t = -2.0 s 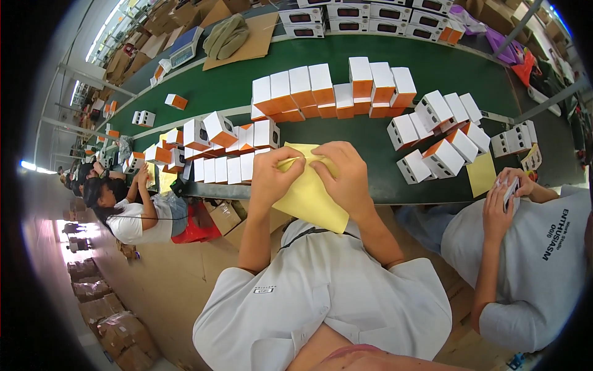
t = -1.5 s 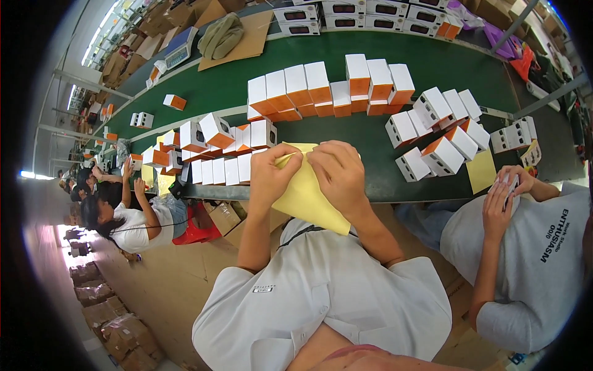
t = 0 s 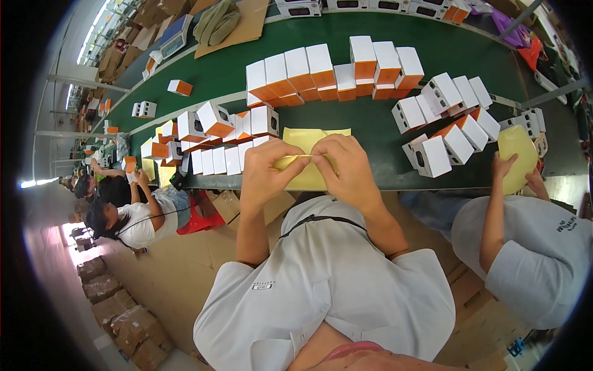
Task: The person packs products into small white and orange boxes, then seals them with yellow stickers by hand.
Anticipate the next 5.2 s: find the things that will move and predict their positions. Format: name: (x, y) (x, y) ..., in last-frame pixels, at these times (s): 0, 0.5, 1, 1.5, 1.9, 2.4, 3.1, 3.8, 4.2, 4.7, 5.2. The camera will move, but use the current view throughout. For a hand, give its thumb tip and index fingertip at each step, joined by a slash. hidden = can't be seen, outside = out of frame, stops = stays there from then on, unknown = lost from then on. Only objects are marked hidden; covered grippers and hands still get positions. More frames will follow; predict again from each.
glossy yellow sticker sheet: (304, 167) (301, 169) (308, 184) (315, 179) (291, 170) (270, 132) (290, 176) (294, 188) (295, 184) (293, 181) (292, 179)
small white and orange box: (264, 122) (264, 122) (264, 122) (264, 122) (261, 117) (255, 80) (334, 150) (331, 151) (333, 154) (329, 153) (324, 153)
left hand: (305, 162)/(298, 155) (302, 164)/(295, 158) (305, 153)/(298, 150) (305, 138)/(304, 148) (271, 126)/(257, 108) (262, 87)/(245, 73) (318, 164)/(335, 142) (331, 160)/(328, 135) (329, 159)/(336, 144) (326, 157)/(333, 142) (320, 155)/(327, 141)
right hand: (317, 158)/(318, 156) (313, 161)/(315, 158) (318, 153)/(320, 152) (325, 151)/(326, 145) (329, 148)/(332, 142) (361, 146)/(366, 137) (361, 149)/(363, 147) (337, 145)/(342, 146) (338, 146)/(341, 147) (334, 146)/(339, 147) (329, 145)/(329, 144)

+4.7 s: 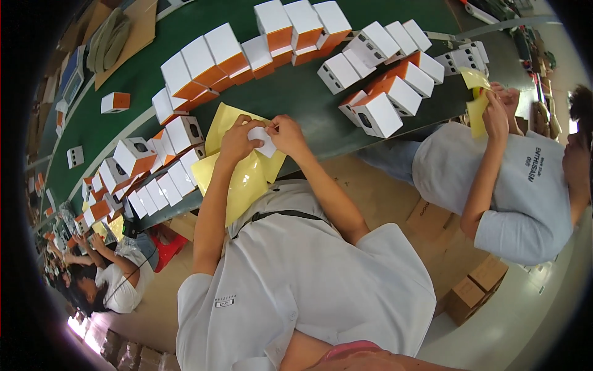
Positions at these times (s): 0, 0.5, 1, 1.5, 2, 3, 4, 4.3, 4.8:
glossy yellow sticker sheet: (236, 184) (235, 183) (237, 184) (241, 187) (226, 196) (270, 152) (259, 177) (255, 195) (261, 213)
small white and orange box: (262, 141) (256, 142) (248, 139) (252, 140) (268, 107) hidden (263, 125) stops
left hand: (261, 146)/(262, 127) (254, 146)/(256, 128) (248, 147)/(249, 120) (248, 143)/(239, 126) (181, 139)/(194, 141) (264, 198)/(239, 148) (246, 165)/(242, 129) (272, 155)/(269, 151) (276, 169)/(258, 141)
right hand: (265, 130)/(270, 129) (259, 130)/(259, 129) (250, 129)/(263, 121) (263, 131)/(261, 150) (273, 128)/(290, 102) (306, 156)/(299, 155) (299, 149)/(293, 140) (286, 166)/(284, 132) (286, 168)/(279, 163)

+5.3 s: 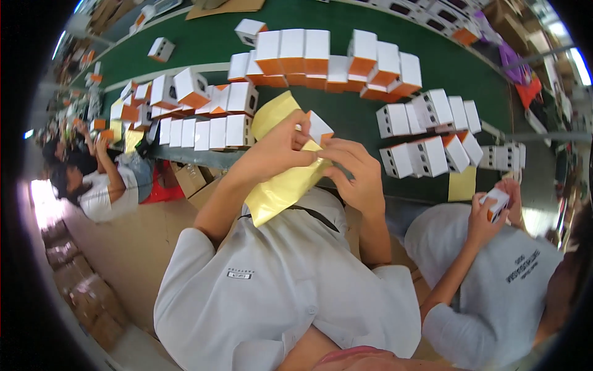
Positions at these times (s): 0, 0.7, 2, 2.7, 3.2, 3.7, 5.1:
glossy yellow sticker sheet: (285, 185) (283, 203) (283, 210) (251, 169) (262, 163) (268, 167) (226, 184)
small white and orange box: (318, 128) (318, 128) (318, 128) (314, 129) (317, 129) (320, 128) (207, 146)
left hand: (314, 158)/(306, 136) (313, 171)/(310, 153) (312, 172)/(313, 160) (275, 145)/(292, 128) (293, 143)/(312, 125) (296, 143)/(313, 123) (228, 168)/(211, 150)
right hand: (325, 167)/(324, 157) (317, 172)/(320, 171) (320, 169)/(323, 173) (324, 133)/(326, 132) (323, 128)/(326, 128) (326, 122)/(335, 117) (246, 147)/(246, 137)

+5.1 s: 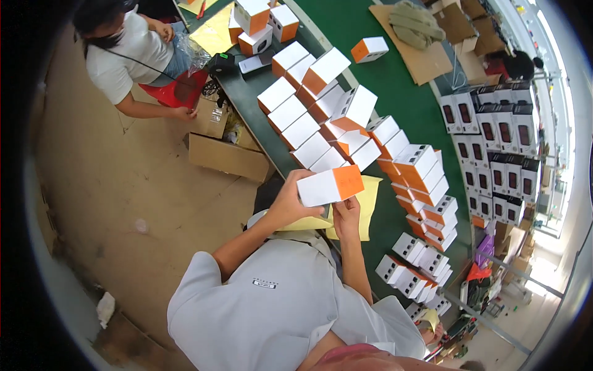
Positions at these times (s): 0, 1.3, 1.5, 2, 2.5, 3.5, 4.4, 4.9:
glossy yellow sticker sheet: (306, 221) (265, 137) (286, 131) (373, 173) (436, 132) (456, 207) (338, 219) (331, 210)
small white and orange box: (330, 185) (284, 88) stops
small white and orange box: (451, 176) (451, 176) (451, 176) (451, 176) (451, 176) (416, 253) (362, 222) (364, 225)
small white and orange box: (354, 108) (348, 93) (361, 108) (355, 105) stops
left hand: (320, 211)/(312, 176) (340, 105)/(338, 73) (366, 116)/(369, 85) (409, 194)/(413, 186) (445, 171)/(454, 173) (433, 235)/(443, 254) (318, 152)/(316, 144) (306, 133)/(309, 116)
right hand: (337, 200)/(337, 186) (359, 241)/(358, 237) (357, 252)/(357, 248) (354, 261)/(355, 258) (341, 268)/(340, 265) (385, 269)/(379, 258) (366, 229)/(378, 224) (312, 208)/(332, 190)

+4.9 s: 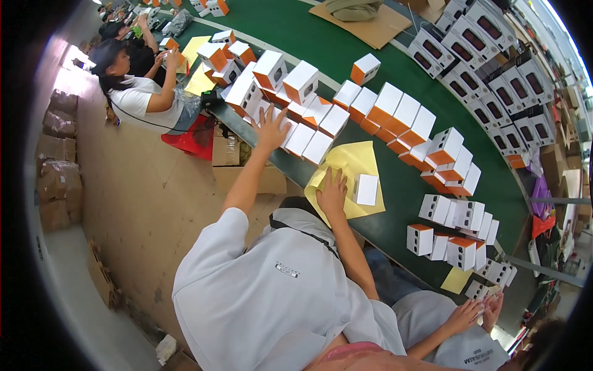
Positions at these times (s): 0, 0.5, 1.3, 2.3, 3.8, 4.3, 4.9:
glossy yellow sticker sheet: (332, 185) (330, 181) (330, 181) (331, 193) (338, 189) (327, 183) (327, 149)
small white and orange box: (243, 95) (243, 95) (231, 114) (231, 104) stops
small white and orange box: (366, 189) (366, 189) (366, 189) (369, 184) (387, 191) (401, 192) (377, 187)
row of white and orange boxes: (284, 133) (284, 133) (272, 135) stops
left hand: (288, 125)/(285, 110) (241, 124)/(237, 120) (219, 118)/(225, 120) (321, 200)/(315, 202) (256, 146)/(253, 138) (307, 194)/(304, 193) (293, 145)/(292, 124)
right hand: (318, 191)/(330, 167) (325, 165)/(339, 152) (304, 165)/(324, 161) (362, 190)/(388, 176) (379, 199)/(406, 192) (388, 198)/(418, 192) (366, 198)/(389, 191)

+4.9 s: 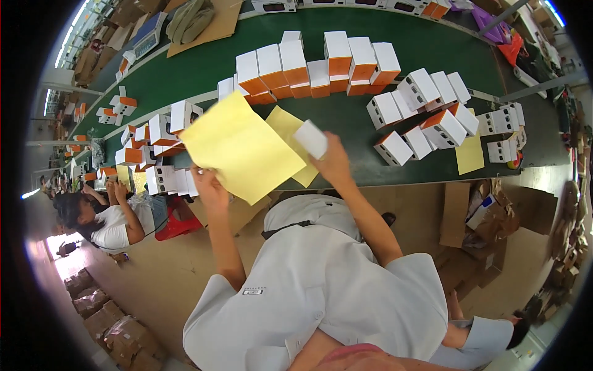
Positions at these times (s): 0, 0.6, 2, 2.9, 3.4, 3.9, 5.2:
glossy yellow sticker sheet: (241, 148) (234, 176) (302, 150) (307, 152) (309, 168) (309, 163) (236, 154)
small white and orange box: (311, 139) (290, 144) hidden hidden hidden hidden (296, 146)
left hand: (212, 170)/(200, 156) (205, 166)/(207, 156) (276, 111)/(280, 94) (291, 153)/(290, 144) (302, 163)/(305, 152) (303, 160)/(307, 154) (255, 118)/(264, 113)
right hand: (312, 156)/(325, 133) (295, 175)/(306, 147) (328, 151)/(327, 127) (318, 160)/(327, 149) (324, 166)/(329, 166) (318, 166)/(320, 161) (319, 147)/(322, 146)

